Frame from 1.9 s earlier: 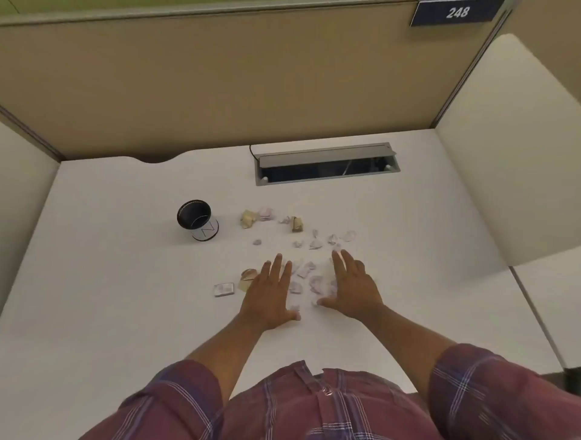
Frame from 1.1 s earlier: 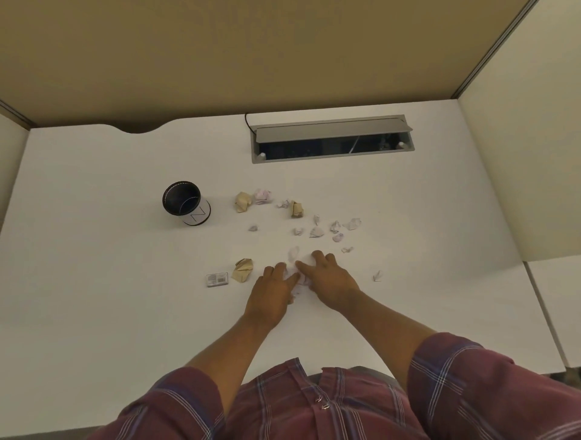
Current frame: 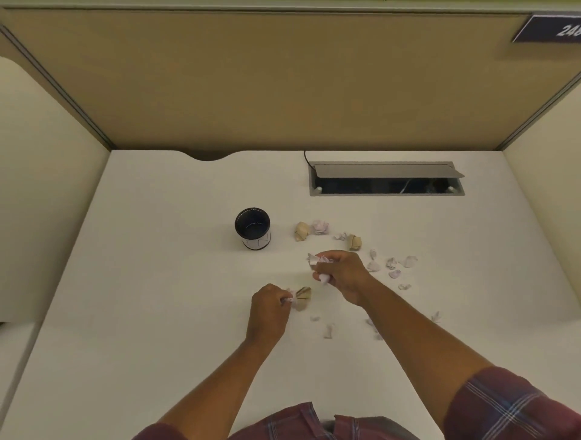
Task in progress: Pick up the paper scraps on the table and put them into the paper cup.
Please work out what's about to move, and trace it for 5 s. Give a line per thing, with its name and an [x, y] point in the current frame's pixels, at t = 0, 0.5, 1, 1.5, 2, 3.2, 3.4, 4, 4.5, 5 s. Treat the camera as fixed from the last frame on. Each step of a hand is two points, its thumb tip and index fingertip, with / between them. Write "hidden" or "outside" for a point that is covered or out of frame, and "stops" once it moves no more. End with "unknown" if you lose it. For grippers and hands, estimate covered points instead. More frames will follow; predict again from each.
bunch of white paper scraps: [320, 265] [247, 217] [254, 231] [254, 231] hidden hidden hidden hidden hidden hidden
bunch of white paper scraps: [288, 298] [231, 295] [225, 283] [242, 220] [257, 223] hidden hidden hidden hidden hidden
bunch of small white paper scraps: [391, 264] [391, 264] [391, 264] [391, 264] [391, 264] [391, 264] [391, 264] [381, 278] [381, 288] [384, 284]
small white paper scrap: [312, 258] [312, 258] [312, 258] [312, 258] [312, 258] [349, 285] [351, 284] hidden hidden [338, 302]
left hand: [286, 300]/[289, 300] [231, 297]/[232, 301] [226, 285]/[229, 284] [238, 226]/[243, 226] [257, 226]/[256, 225] [350, 278]/[322, 248] [364, 283]/[335, 255] [361, 300]/[361, 271] [348, 304]/[352, 302] [334, 297]/[333, 306]
right hand: [311, 266]/[312, 261] [254, 216]/[250, 214] [258, 221]/[253, 213] [300, 253]/[300, 246] [343, 294]/[341, 286] [402, 274]/[413, 249] [390, 270]/[396, 247] [385, 294]/[380, 266] [396, 298]/[385, 295] [375, 288]/[378, 285]

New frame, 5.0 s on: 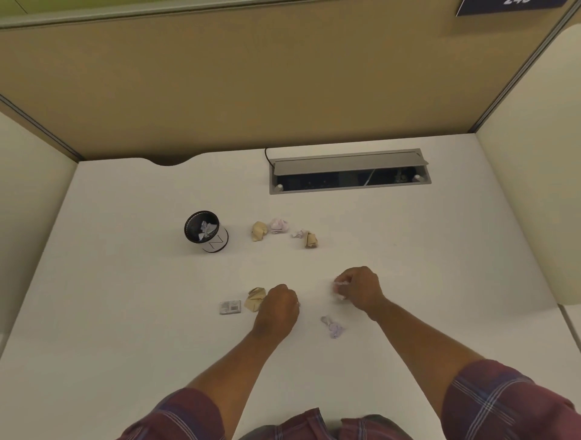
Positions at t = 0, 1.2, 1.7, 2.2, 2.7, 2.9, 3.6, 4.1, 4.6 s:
bunch of small white paper scraps: [340, 286] [199, 229] [202, 232] hidden hidden hidden hidden hidden hidden
small white paper scrap: [299, 305] [178, 315] [187, 283] [217, 232] hidden hidden hidden hidden hidden
left hand: [291, 300]/[289, 309] [177, 314]/[173, 322] [184, 282]/[180, 290] [206, 225]/[208, 232] [219, 237]/[214, 229] [238, 258]/[226, 236] [300, 340]/[287, 309] [295, 349]/[292, 327] [289, 345]/[294, 339]
right hand: [332, 290]/[334, 287] [209, 235]/[201, 235] [211, 240]/[215, 218] [271, 271]/[282, 243] [308, 285]/[321, 259] [318, 287]/[332, 261] [358, 313]/[368, 282] [341, 342]/[346, 305] [356, 341]/[339, 333]

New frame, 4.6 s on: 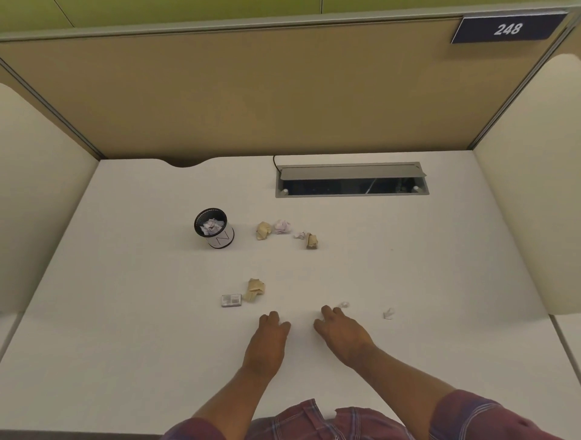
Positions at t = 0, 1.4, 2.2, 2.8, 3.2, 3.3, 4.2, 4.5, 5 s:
small white paper scrap: hidden [189, 294] [183, 240] [212, 222] hidden hidden hidden hidden hidden
crumpled pinkish-white paper: [282, 227] [282, 227] [282, 227] [282, 227] [282, 227] [282, 227] [299, 233] [304, 240] [296, 245]
left hand: [279, 334]/[284, 329] [183, 293]/[191, 288] [176, 240]/[183, 235] [205, 227]/[210, 222] [241, 247]/[238, 225] [253, 252]/[251, 229] [295, 242]/[296, 225] [299, 239]/[301, 231] [285, 243]/[289, 248]
right hand: [343, 333]/[328, 325] [211, 224]/[208, 222] [223, 235]/[225, 222] [290, 278]/[301, 250] [323, 297]/[336, 269] [331, 299]/[344, 272] [336, 300]/[341, 295] [342, 304]/[335, 300] [346, 301]/[336, 300]

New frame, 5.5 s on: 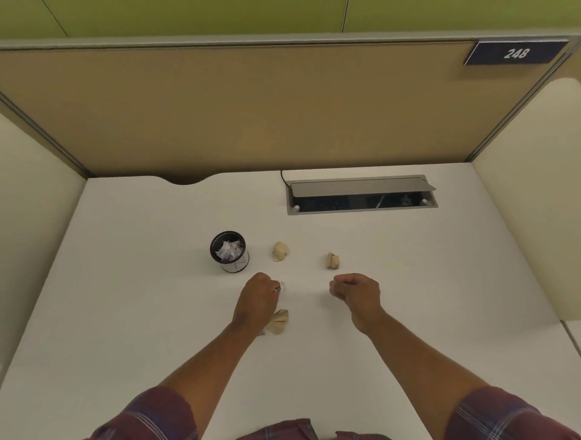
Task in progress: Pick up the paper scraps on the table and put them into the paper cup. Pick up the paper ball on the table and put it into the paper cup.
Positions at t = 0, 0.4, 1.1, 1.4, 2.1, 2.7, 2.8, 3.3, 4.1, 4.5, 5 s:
tan paper ball: [281, 251] [281, 251] [281, 251] [281, 251] [281, 251] [281, 251] [281, 251] hidden hidden [224, 298] [197, 295]
small brownish paper ball: [333, 261] [333, 261] [333, 261] [333, 261] [333, 261] hidden hidden hidden [297, 258] [234, 244] [233, 249]
tiny white paper scrap: [332, 287] [259, 253] [232, 241] hidden hidden hidden hidden hidden hidden hidden hidden
crumpled pinkish-white paper: [279, 287] [234, 301] [196, 289] [219, 255] [240, 245] [227, 247] [227, 247] [227, 247] [227, 247] [227, 247] hidden
left hand: [273, 291]/[274, 301] [226, 305]/[230, 307] [187, 291]/[192, 290] [206, 262]/[211, 258] [232, 252]/[234, 247] [287, 271]/[277, 239] [292, 274]/[281, 241] [280, 268]/[286, 244] [257, 293]/[263, 292] [215, 309]/[221, 304] [195, 305]/[193, 290]
right hand: [332, 288]/[336, 283] [260, 254]/[256, 252] [241, 240]/[235, 237] [260, 257]/[256, 243] [300, 281]/[302, 260] [320, 278]/[331, 248] [324, 277]/[334, 247] [330, 270]/[330, 254] [293, 259]/[293, 248] [232, 244]/[232, 237] [240, 252]/[230, 256]

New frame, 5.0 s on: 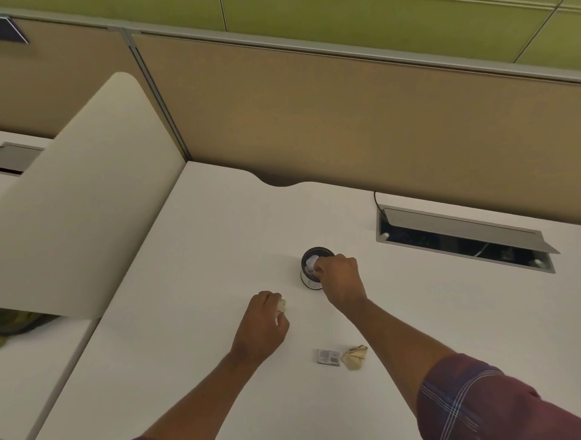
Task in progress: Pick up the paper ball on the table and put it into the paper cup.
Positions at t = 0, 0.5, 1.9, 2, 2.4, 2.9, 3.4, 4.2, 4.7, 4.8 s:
tan paper ball: [281, 307] [298, 266] [320, 272] [320, 272] [320, 272] [320, 272] hidden hidden hidden hidden
tan paper ball with dark stripe: [354, 357] [354, 357] [350, 362] [350, 363] [351, 365] [346, 320] [314, 257] [321, 263] [325, 267] [325, 267]
small white printed packet: [328, 357] [328, 357] [328, 357] [328, 357] [327, 357] [308, 334] [293, 322] [296, 303] [308, 274] [318, 267]
left hand: [279, 318]/[280, 302] [302, 274]/[295, 259] [323, 354]/[312, 317] [330, 370]/[323, 331] [317, 365]/[318, 352] [299, 349]/[296, 335] [287, 337]/[282, 325] [292, 311]/[287, 303] [305, 285]/[300, 276] [313, 279]/[307, 268]
right hand: [332, 273]/[321, 274] [343, 277]/[324, 267] [354, 375]/[352, 348] [354, 375]/[353, 349] [364, 373]/[356, 360] [353, 317]/[351, 314] [319, 260]/[320, 259] [324, 269]/[324, 268] [348, 290]/[350, 285] [357, 301]/[359, 294]

